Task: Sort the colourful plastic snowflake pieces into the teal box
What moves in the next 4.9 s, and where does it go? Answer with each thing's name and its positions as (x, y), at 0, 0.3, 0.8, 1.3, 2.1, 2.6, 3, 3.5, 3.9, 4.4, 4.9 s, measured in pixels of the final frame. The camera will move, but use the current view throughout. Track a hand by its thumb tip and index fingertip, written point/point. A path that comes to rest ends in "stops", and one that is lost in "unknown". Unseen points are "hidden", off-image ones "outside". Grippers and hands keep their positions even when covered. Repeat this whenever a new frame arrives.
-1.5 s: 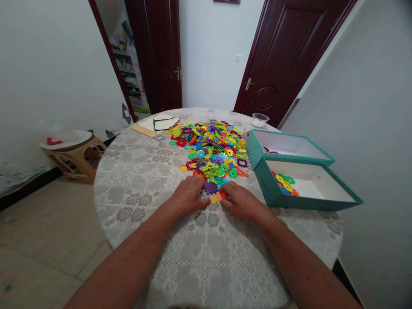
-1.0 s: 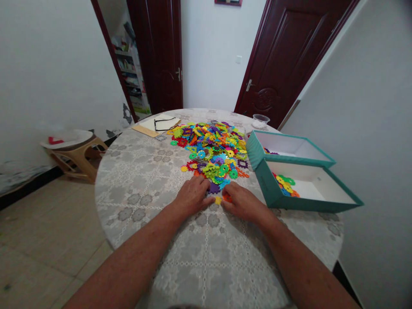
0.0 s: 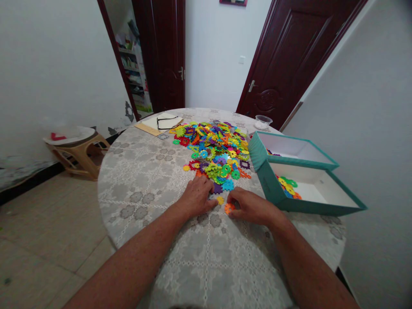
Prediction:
orange snowflake piece: (229, 208) (224, 200) (223, 200) (281, 168) hidden hidden hidden hidden hidden hidden hidden
green snowflake piece: hidden hidden hidden hidden hidden hidden (221, 179) (249, 170) (288, 165) hidden hidden
light blue snowflake piece: (229, 185) (229, 185) (229, 185) (229, 185) hidden hidden (223, 192) (228, 192) (228, 192) (228, 192) (226, 195)
grey square and purple gear pieces: (217, 190) (217, 190) (217, 190) (217, 190) (217, 190) (217, 190) (217, 190) (217, 190) (217, 190) (217, 190) (210, 195)
left hand: (216, 202)/(212, 193) (215, 202)/(212, 193) (217, 201)/(212, 193) (207, 202)/(208, 186) (215, 198)/(213, 184) (214, 199)/(219, 186) (213, 196)/(218, 184) (213, 193)/(215, 188) (214, 194)/(213, 183) (208, 204)/(210, 188) (211, 206)/(213, 191)
right hand: (233, 213)/(230, 206) (226, 205)/(224, 203) (223, 205)/(224, 202) (279, 168)/(276, 162) (221, 185)/(222, 173) (219, 186)/(220, 178) (225, 181)/(223, 182) (251, 172)/(247, 165) (291, 170)/(290, 162) (236, 183)/(232, 177) (222, 200)/(220, 190)

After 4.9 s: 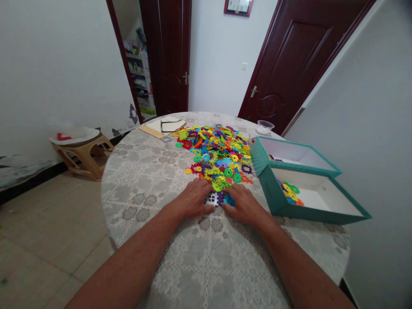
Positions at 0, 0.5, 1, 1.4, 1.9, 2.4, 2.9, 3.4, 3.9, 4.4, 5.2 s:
grey square and purple gear pieces: (214, 198) (218, 200) (213, 190) (216, 198) (215, 196) (215, 197) (216, 198) (216, 195) (214, 192) (217, 191) (288, 164)
small lime green piece: hidden hidden hidden hidden hidden hidden (228, 190) (240, 183) (260, 130) hidden hidden
left hand: (213, 209)/(215, 195) (213, 211)/(222, 196) (212, 196)/(217, 187) (215, 205)/(220, 200) (214, 203)/(218, 198) (215, 202)/(217, 197) (215, 202)/(215, 199) (214, 200)/(213, 198) (213, 198)/(212, 196) (218, 197)/(217, 195) (207, 182)/(206, 181)
right hand: (224, 204)/(223, 193) (225, 208)/(225, 201) (236, 197)/(231, 189) (236, 196)/(232, 191) (232, 188)/(229, 185) (226, 192)/(218, 186) (227, 192)/(226, 191) (236, 186)/(233, 184) (263, 138)/(260, 131) (221, 196)/(219, 196) (287, 167)/(285, 166)

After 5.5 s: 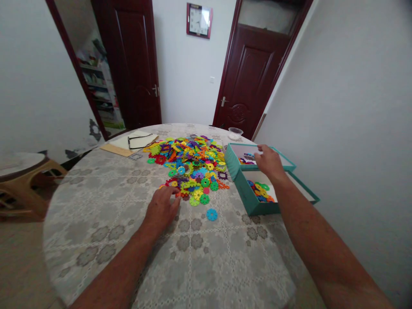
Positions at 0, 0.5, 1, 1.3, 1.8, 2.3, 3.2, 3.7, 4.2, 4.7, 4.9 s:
bunch of lime green gear pieces: hidden (191, 186) (190, 186) (193, 196) (197, 206) (196, 206) (201, 204) (201, 201) (202, 204) (200, 202) (201, 200)
left hand: (178, 197)/(179, 193) (179, 203)/(177, 187) (191, 197)/(184, 181) (197, 208)/(191, 190) (188, 208)/(193, 201) (185, 206)/(190, 201) (198, 215)/(196, 202) (195, 212)/(194, 207) (198, 221)/(196, 209) (196, 208)/(194, 201) (193, 200)/(193, 199)
right hand: (256, 153)/(255, 147) (210, 184)/(213, 174) (206, 189)/(207, 181) (203, 200)/(201, 190) (215, 197)/(210, 195) (206, 209)/(201, 198) (209, 201)/(209, 200) (211, 200)/(211, 196) (210, 201)/(211, 199) (210, 202)/(210, 200) (207, 203)/(207, 203)

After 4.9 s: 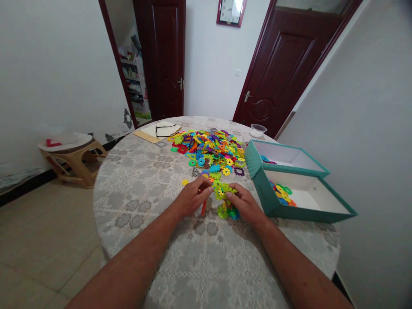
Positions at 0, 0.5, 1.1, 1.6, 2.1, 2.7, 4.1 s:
small lime green piece: hidden hidden (234, 192) (255, 141) hidden hidden hidden
bunch of lime green gear pieces: (221, 190) (216, 187) (212, 183) (211, 182) (209, 182) (209, 180) (225, 188)
red-orange gear piece: (204, 207) (201, 205) (201, 205) (201, 205) (201, 205) (202, 200) (236, 184)
left hand: (212, 189)/(212, 188) (213, 190)/(213, 187) (207, 184)/(207, 183) (207, 186)/(207, 185) (206, 185)/(207, 184) (206, 181)/(204, 179) (201, 199)/(199, 183)
right hand: (226, 194)/(225, 194) (223, 194)/(221, 190) (236, 196)/(230, 184) (254, 144)/(256, 138) unknown

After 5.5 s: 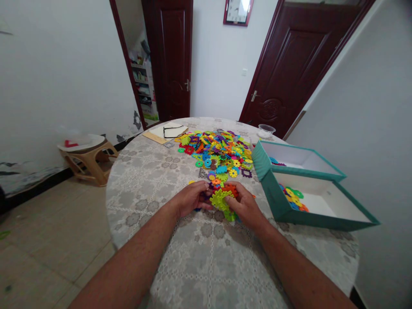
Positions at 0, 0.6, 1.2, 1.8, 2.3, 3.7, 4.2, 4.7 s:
bunch of lime green gear pieces: (221, 201) (215, 204) (272, 153) (274, 160) (279, 161) stops
red-orange gear piece: (230, 191) (223, 195) (285, 149) hidden hidden hidden hidden hidden
bunch of yellow and lime gear pieces: hidden hidden hidden hidden hidden (220, 195) (220, 193) (213, 187)
left hand: (213, 186)/(214, 189) (218, 187)/(218, 192) (201, 174)/(202, 179) (199, 182)/(202, 173) (207, 185)/(205, 176) (206, 189)/(213, 181) (213, 199)/(222, 186) (208, 189)/(213, 175)
right hand: (225, 198)/(224, 189) (220, 203)/(219, 198) (277, 154)/(280, 152) (269, 162)/(266, 157) (213, 190)/(218, 178) (228, 201)/(222, 194) (226, 198)/(221, 192) (236, 183)/(237, 193)

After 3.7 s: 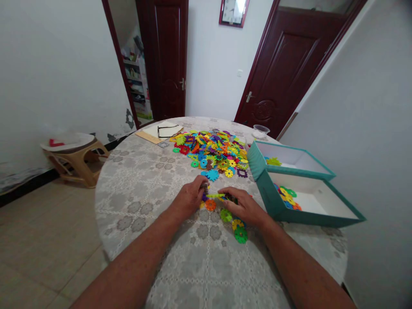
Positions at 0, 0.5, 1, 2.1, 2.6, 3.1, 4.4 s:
bunch of yellow and lime gear pieces: (216, 196) (216, 194) (209, 188) (212, 190) (216, 196) (208, 187) (213, 188)
left hand: (202, 190)/(209, 182) (209, 200)/(218, 187) (204, 190)/(209, 176) (207, 192)/(214, 183) (215, 199)/(219, 188) unknown
right hand: (224, 202)/(218, 194) (222, 199)/(217, 193) (232, 184)/(233, 194) (235, 182)/(232, 189) (224, 189)/(223, 196) (220, 199)/(220, 200) (220, 194)/(214, 188)

